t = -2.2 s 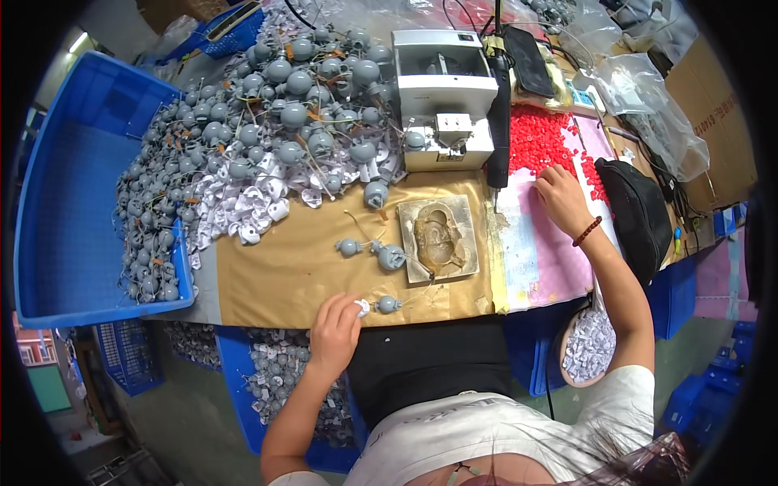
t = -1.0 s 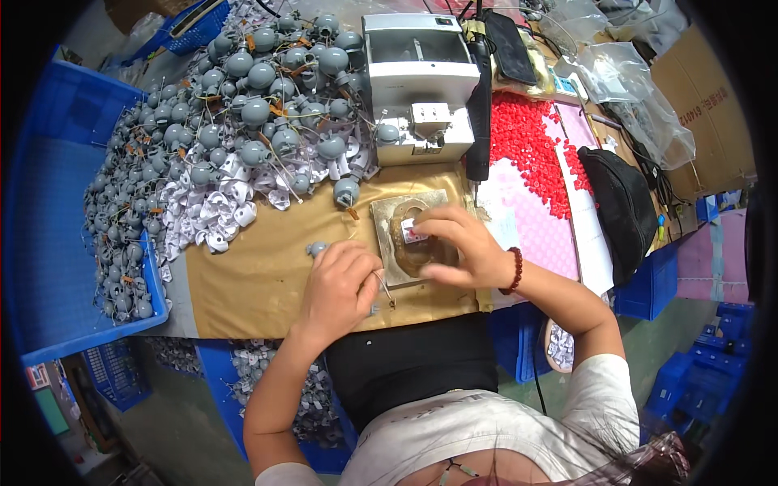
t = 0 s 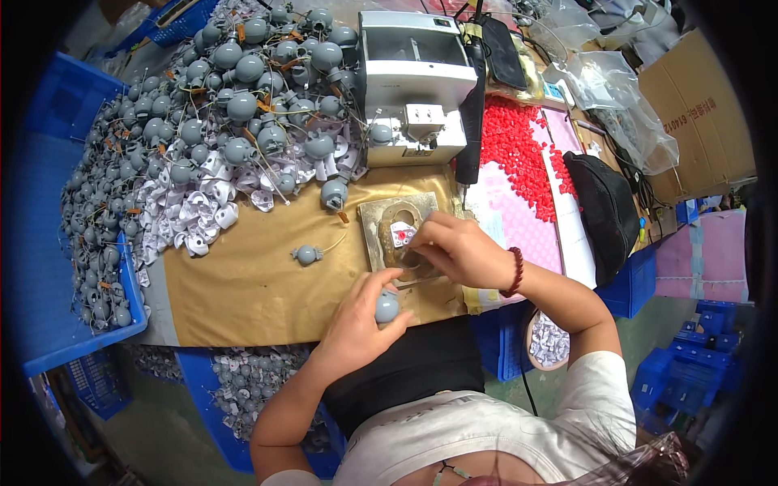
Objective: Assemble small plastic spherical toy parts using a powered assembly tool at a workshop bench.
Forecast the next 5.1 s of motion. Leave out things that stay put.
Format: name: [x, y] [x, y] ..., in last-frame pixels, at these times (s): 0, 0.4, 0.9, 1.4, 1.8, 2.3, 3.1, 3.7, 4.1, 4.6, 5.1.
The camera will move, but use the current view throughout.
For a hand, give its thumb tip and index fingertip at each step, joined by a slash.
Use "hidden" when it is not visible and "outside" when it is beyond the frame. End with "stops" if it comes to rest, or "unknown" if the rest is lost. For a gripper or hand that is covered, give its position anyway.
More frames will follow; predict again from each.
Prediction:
black electric screwdriver: [470, 115] [470, 115] [470, 115] [470, 115] [470, 115] [470, 115] [472, 115] [445, 29] [482, 106] [492, 135] [496, 167]
small gray wired ball: hidden hidden hidden [430, 208] [422, 195] [408, 223] [404, 222] [403, 222] [406, 223] hidden hidden
left hand: [403, 313]/[394, 274] [400, 304]/[393, 277] [365, 281]/[368, 248] [370, 266]/[378, 236] [385, 269]/[390, 239] [395, 266]/[394, 242] [401, 245]/[400, 218] stops
right hand: [420, 251]/[417, 245] [415, 261]/[400, 242] [408, 260]/[405, 246] [441, 223]/[431, 196] [434, 204]/[420, 176] [404, 235]/[414, 213] [464, 112]/[479, 93] [398, 49]/[418, 32] [401, 175]/[414, 133] [404, 196]/[414, 113] [406, 216]/[410, 130]

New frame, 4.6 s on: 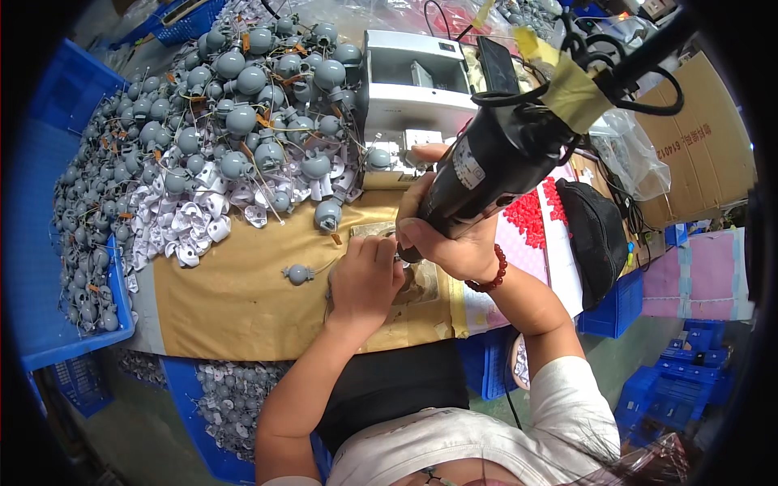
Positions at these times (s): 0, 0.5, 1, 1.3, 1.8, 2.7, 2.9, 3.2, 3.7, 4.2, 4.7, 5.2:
black electric screwdriver: [492, 168] [494, 200] [509, 249] [510, 252] [501, 141] [470, 143] stops
white plastic shell: hidden hidden hidden hidden hidden hidden hidden hidden hidden hidden [259, 260] [393, 257]
left hand: [392, 267]/[392, 242] [393, 269]/[392, 245] [395, 268]/[392, 246] [394, 267]/[393, 245] [395, 265]/[386, 238] [392, 269]/[389, 249] [393, 267]/[390, 247] [362, 315]/[346, 291] [299, 443]/[296, 437] [257, 259]/[244, 252] [258, 274]/[256, 265] [385, 267]/[389, 243]
right hand: [402, 225]/[418, 143] [403, 245]/[413, 161] [404, 274]/[409, 220] [405, 271]/[417, 229] [477, 150]/[483, 135] [392, 208]/[390, 213] [399, 194]/[393, 205] [431, 194]/[412, 192] [496, 198]/[492, 190] [496, 194]/[490, 187] [487, 214]/[486, 203] [407, 268]/[414, 261]

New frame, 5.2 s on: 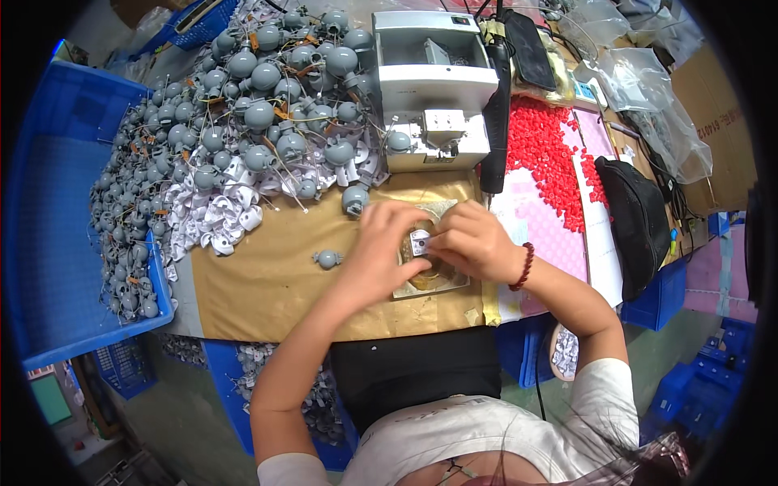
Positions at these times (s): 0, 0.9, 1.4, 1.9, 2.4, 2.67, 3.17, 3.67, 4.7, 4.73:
black electric screwdriver: [496, 122] [496, 122] [496, 122] [496, 122] [496, 122] [496, 122] [496, 122] [496, 122] [580, 60] [574, 44]
large gray wired ball: [355, 199] [399, 345] [403, 277] [401, 265] [404, 247] [404, 247] [405, 245] [405, 246] hidden hidden
small gray wired ball: [327, 259] [483, 338] hidden hidden hidden [478, 248] [446, 221] [426, 228] stops
left hand: [413, 252]/[415, 227] [407, 314]/[411, 301] [417, 288]/[395, 262] [413, 273]/[393, 249] [403, 268]/[417, 247] [401, 267]/[420, 245] [405, 263]/[417, 249] [407, 265]/[416, 251] [421, 252]/[418, 228] [421, 252]/[418, 228]
right hand: [435, 252]/[442, 246] [420, 317]/[404, 299] [444, 273]/[430, 257] [441, 266]/[428, 250] [476, 241]/[460, 227] [486, 252]/[477, 232] [454, 234]/[446, 197] [431, 243]/[424, 210] [480, 78]/[512, 46] [468, 71]/[497, 52]

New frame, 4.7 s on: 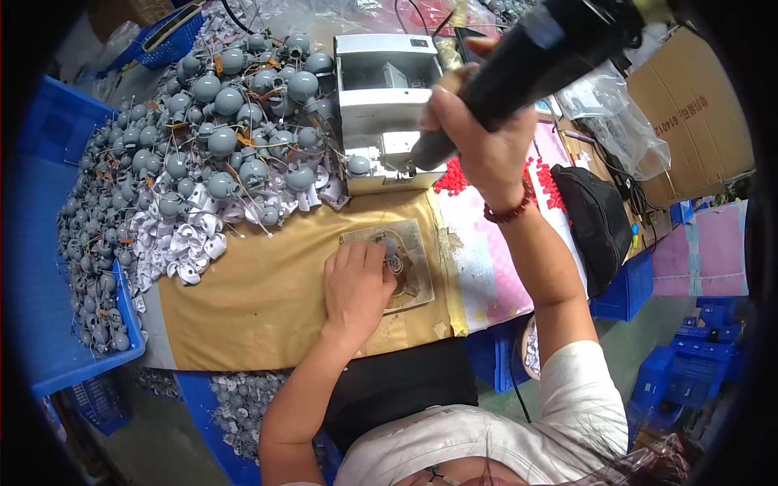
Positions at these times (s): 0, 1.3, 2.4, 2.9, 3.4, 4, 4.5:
black electric screwdriver: [529, 67] [471, 175] [481, 245] [491, 133] [453, 136] stops
white plastic shell: [394, 262] hidden hidden [388, 265] [386, 271] [383, 275] hidden
left hand: [385, 272]/[381, 248] [383, 269]/[381, 249] [385, 271]/[382, 251] [387, 269]/[379, 243] [383, 273]/[378, 251] [383, 278]/[371, 257] [292, 454]/[284, 448]
right hand: [427, 97]/[456, 77] [380, 242]/[388, 208] [384, 269]/[389, 223] [464, 141]/[471, 134] [386, 236]/[384, 234] [391, 191]/[376, 198] [497, 172]/[495, 158]

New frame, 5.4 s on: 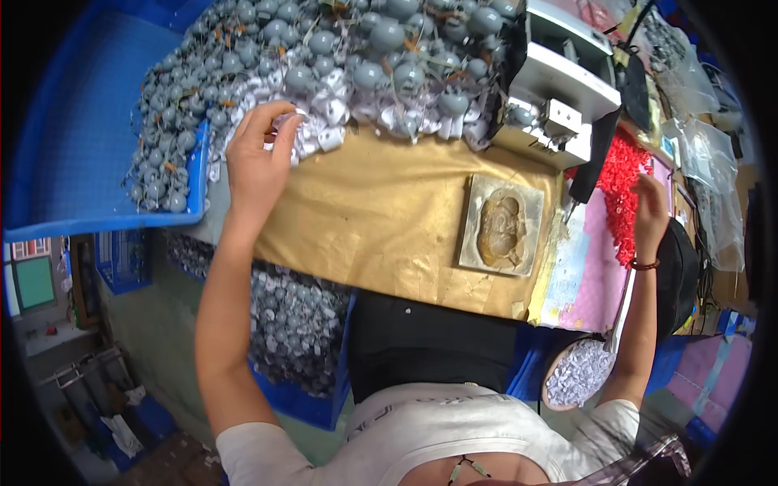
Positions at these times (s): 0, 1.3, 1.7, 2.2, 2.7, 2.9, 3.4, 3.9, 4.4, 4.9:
white plastic shell: [282, 123] [497, 218] stops
large gray wired ball: hidden hidden outside outside outside outside [490, 240] [453, 264] [467, 268] [449, 223]
left hand: [304, 129]/[296, 115] [492, 236]/[499, 205] [399, 58]/[406, 25] outside outside outside [488, 270]/[516, 230] [458, 280]/[470, 274] [464, 283]/[479, 280] [480, 259]/[498, 226]
right hand: [638, 188]/[639, 176] [504, 239]/[507, 227] [503, 243]/[502, 223] [538, 217]/[546, 187] [553, 211]/[553, 194] [560, 210]/[564, 188] [523, 248]/[508, 210] [515, 244]/[508, 228] [507, 248]/[499, 228] [519, 250]/[510, 223]

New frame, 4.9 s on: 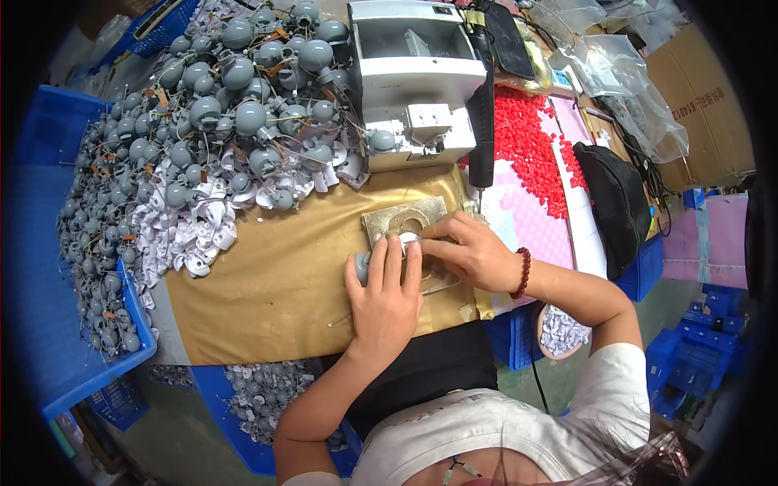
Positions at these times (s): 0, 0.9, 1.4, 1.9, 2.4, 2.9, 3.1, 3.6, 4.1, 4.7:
black electric screwdriver: [481, 113] [481, 113] [481, 113] [481, 113] [481, 112] [491, 33] [449, 32] [493, 129] [499, 145] [508, 228]
small gray wired ball: hidden [437, 226] [411, 229] [411, 227] [414, 228] [413, 227] [413, 227] hidden hidden hidden
left hand: [408, 286]/[411, 250] [407, 262]/[411, 253] [406, 262]/[408, 256] [405, 257]/[404, 235] [409, 253]/[405, 229] [409, 252]/[404, 230] [409, 253]/[403, 230] [409, 255]/[403, 233] [408, 254]/[401, 237] [406, 259]/[399, 229]
right hand: [442, 261]/[420, 243] [444, 243]/[435, 211] [415, 244]/[420, 215] [414, 243]/[418, 208] [469, 111]/[481, 90] [433, 40]/[454, 11] [395, 63]/[414, 31] [402, 215]/[413, 138] [401, 229]/[413, 145] [402, 274]/[407, 233]

